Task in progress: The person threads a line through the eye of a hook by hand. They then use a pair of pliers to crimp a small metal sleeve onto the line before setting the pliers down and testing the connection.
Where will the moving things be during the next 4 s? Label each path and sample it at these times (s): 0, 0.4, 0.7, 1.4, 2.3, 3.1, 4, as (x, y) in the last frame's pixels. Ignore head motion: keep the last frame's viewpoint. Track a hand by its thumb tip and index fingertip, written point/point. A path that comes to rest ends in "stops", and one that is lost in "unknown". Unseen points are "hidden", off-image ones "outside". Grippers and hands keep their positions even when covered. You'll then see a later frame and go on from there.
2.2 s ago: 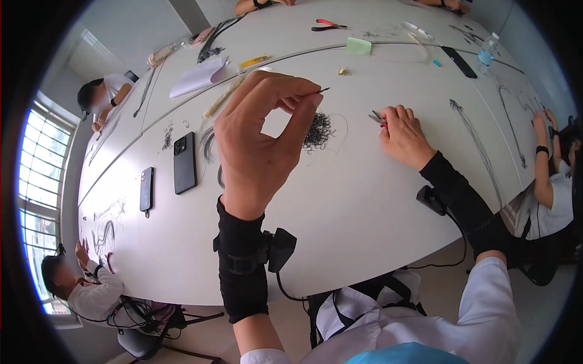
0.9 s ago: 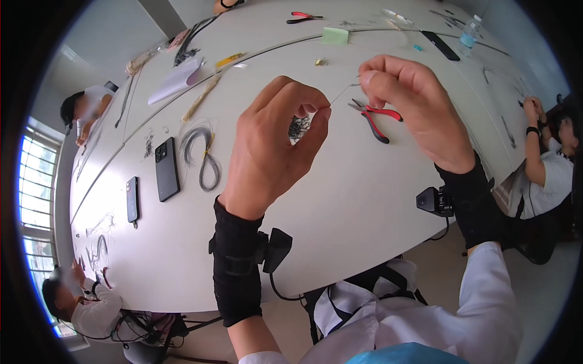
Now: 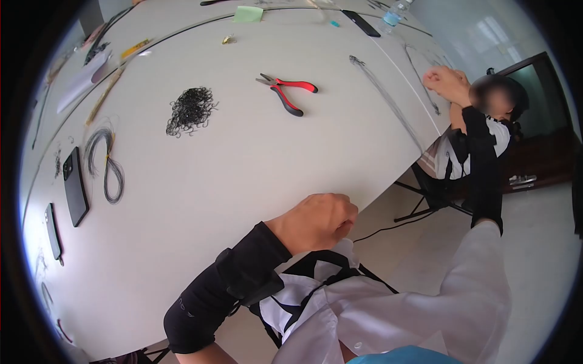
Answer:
fishing hook with tied line: (410, 118) (357, 70) (356, 67) hidden hidden hidden hidden
thin strand of fishing line: hidden hidden hidden hidden (108, 170) (171, 173) (195, 140)
left hand: (343, 225)/(344, 224) (344, 220)/(344, 219) (346, 221)/(345, 219) (169, 77)/(176, 78) (106, 182)/(109, 170) (104, 179)/(106, 169) (153, 129)/(173, 123)
right hand: (426, 83)/(430, 85) (356, 55)/(361, 55) (355, 61)/(362, 59) (218, 75)/(227, 74) (119, 184)/(124, 181) (218, 84)/(218, 97) (219, 142)/(224, 141)

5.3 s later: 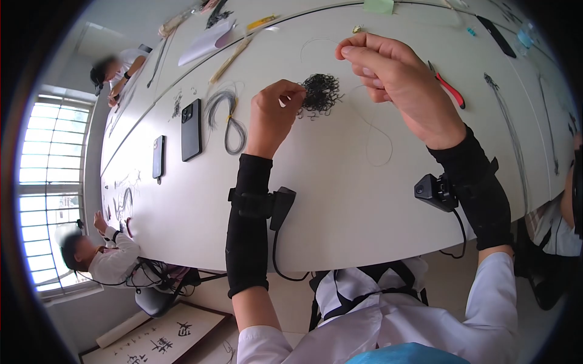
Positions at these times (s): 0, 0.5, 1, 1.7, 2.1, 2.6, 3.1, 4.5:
thin strand of fishing line: (364, 120) (351, 120) (349, 114) (349, 116) (350, 118) (350, 116) (349, 117) (353, 123)
small black fishing hook: hidden hidden hidden (297, 87) (291, 58) (297, 58) (293, 55) (293, 56)
left hand: (302, 99)/(303, 91) (299, 99)/(302, 93) (300, 97)/(302, 90) (293, 86)/(292, 83) (282, 62)/(290, 62) (297, 67)/(296, 65) (293, 64)/(299, 67) (288, 64)/(299, 61)
right hand: (351, 51)/(342, 63) (334, 53)/(328, 64) (317, 29)/(308, 44) (315, 33)/(309, 46) (305, 53)/(301, 65) (304, 56)/(309, 71) (305, 48)/(310, 59) (306, 70)/(311, 75)

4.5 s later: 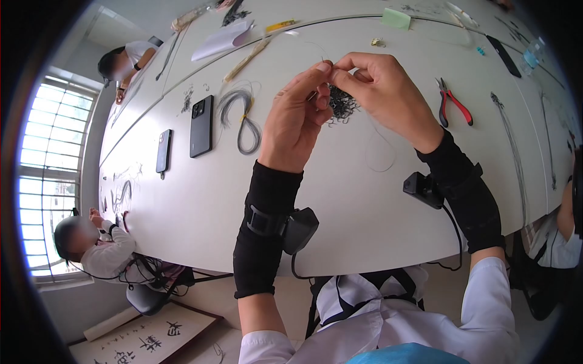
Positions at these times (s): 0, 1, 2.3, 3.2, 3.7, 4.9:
small black fishing hook: (325, 61) (322, 60) (339, 71) (334, 67) (340, 72) (336, 74)
left hand: (320, 68)/(330, 68) (321, 69)/(325, 69) (339, 74)/(340, 76) (332, 71)/(336, 79) (333, 73)/(340, 80) (337, 77)/(339, 83)
right hand: (338, 76)/(340, 82) (336, 73)/(333, 78) (345, 64)/(342, 67) (349, 58)/(345, 58) (345, 66)/(341, 66) (342, 69)/(340, 70)

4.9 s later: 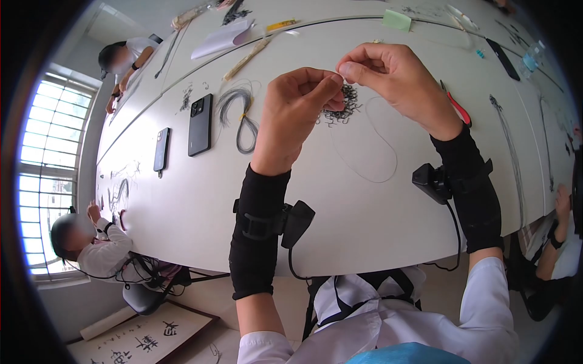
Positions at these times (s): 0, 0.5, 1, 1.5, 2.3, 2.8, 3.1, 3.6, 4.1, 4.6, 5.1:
thin strand of fishing line: (378, 133) (379, 133) (380, 133) (382, 138) (353, 159) (366, 129) (328, 51) (369, 54) (382, 72) (372, 108) (373, 115)
small black fishing hook: (338, 74) (340, 75) (335, 71) (320, 57) (302, 47) (302, 46) (246, 63) (338, 56) (351, 68) (350, 73) (347, 76)
left hand: (339, 77)/(341, 83) (340, 78)/(341, 85) (336, 74)/(337, 81) (317, 62)/(326, 68) (297, 54)/(310, 56) (301, 54)/(309, 58) (249, 71)/(251, 73) (332, 64)/(325, 57) (344, 77)/(342, 72) (344, 79)/(339, 73) (340, 79)/(332, 75)
right hand: (345, 69)/(342, 70) (346, 70)/(342, 71) (351, 57)/(348, 62) (329, 104)/(334, 105) (325, 111)/(329, 125) (332, 80)/(322, 88) (440, 11)/(425, 7) (410, 27)/(387, 29) (395, 37)/(381, 32) (363, 59)/(361, 67) (357, 67)/(358, 69)

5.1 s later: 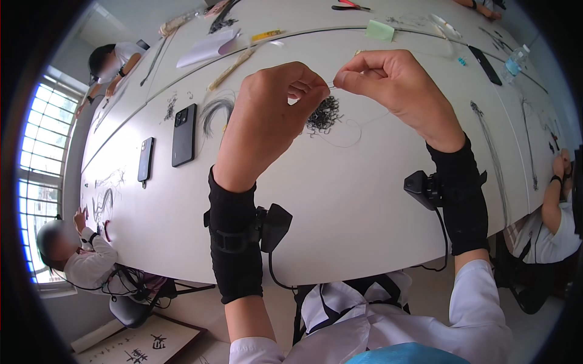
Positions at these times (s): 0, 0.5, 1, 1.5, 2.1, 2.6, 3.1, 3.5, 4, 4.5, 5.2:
thin strand of fishing line: (355, 126) (354, 127) (354, 129) (355, 131) (356, 132) (355, 124) (357, 128) (353, 136) (352, 116) (360, 125) (360, 105)
small black fishing hook: (331, 87) (331, 90) (333, 91) (335, 86) (334, 87) (318, 61) (337, 79) (339, 77) (322, 44) (335, 60) (339, 59)
left hand: (323, 91)/(316, 86) (324, 95)/(321, 89) (325, 97)/(323, 88) (328, 93)/(325, 84) (326, 91)/(324, 85) (312, 69)/(309, 67) (329, 88)/(326, 80) (331, 84)/(329, 77) (316, 53)/(310, 43) (329, 70)/(326, 66) (330, 68)/(326, 60)
right hand: (340, 79)/(341, 81) (342, 80)/(343, 82) (340, 88)/(341, 97) (341, 87)/(341, 98) (345, 79)/(344, 84) (331, 77)/(329, 80) (341, 67)/(343, 68) (344, 69)/(335, 73) (331, 66)/(328, 68) (344, 68)/(347, 63) (343, 59)/(339, 63)

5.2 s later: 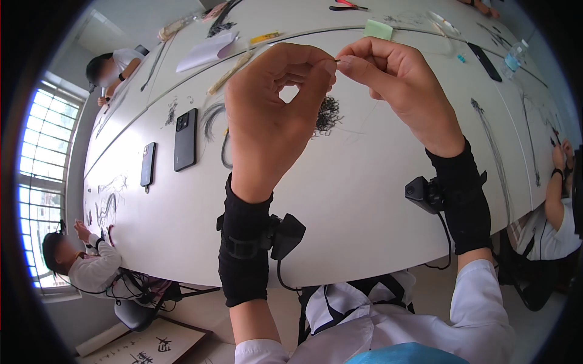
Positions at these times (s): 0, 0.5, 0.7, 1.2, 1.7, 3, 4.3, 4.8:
thin strand of fishing line: (359, 107) (356, 124) (366, 127) (357, 127) (370, 125) (357, 128) (371, 132) (360, 141)
small black fishing hook: (337, 61) (331, 64) (347, 75) (325, 56) (349, 72) (335, 63) (355, 74) (330, 59)
left hand: (329, 71)/(324, 63) (327, 72)/(324, 71) (337, 79)/(333, 73) (319, 64)/(313, 61) (340, 78)/(337, 71) (327, 70)/(323, 68) (344, 82)/(342, 75) (328, 69)/(319, 60)
right hand: (341, 61)/(337, 65) (341, 71)/(347, 64) (352, 61)/(353, 60) (337, 78)/(340, 75) (355, 57)/(355, 57) (347, 82)/(351, 77) (355, 67)/(344, 71) (342, 68)/(330, 73)

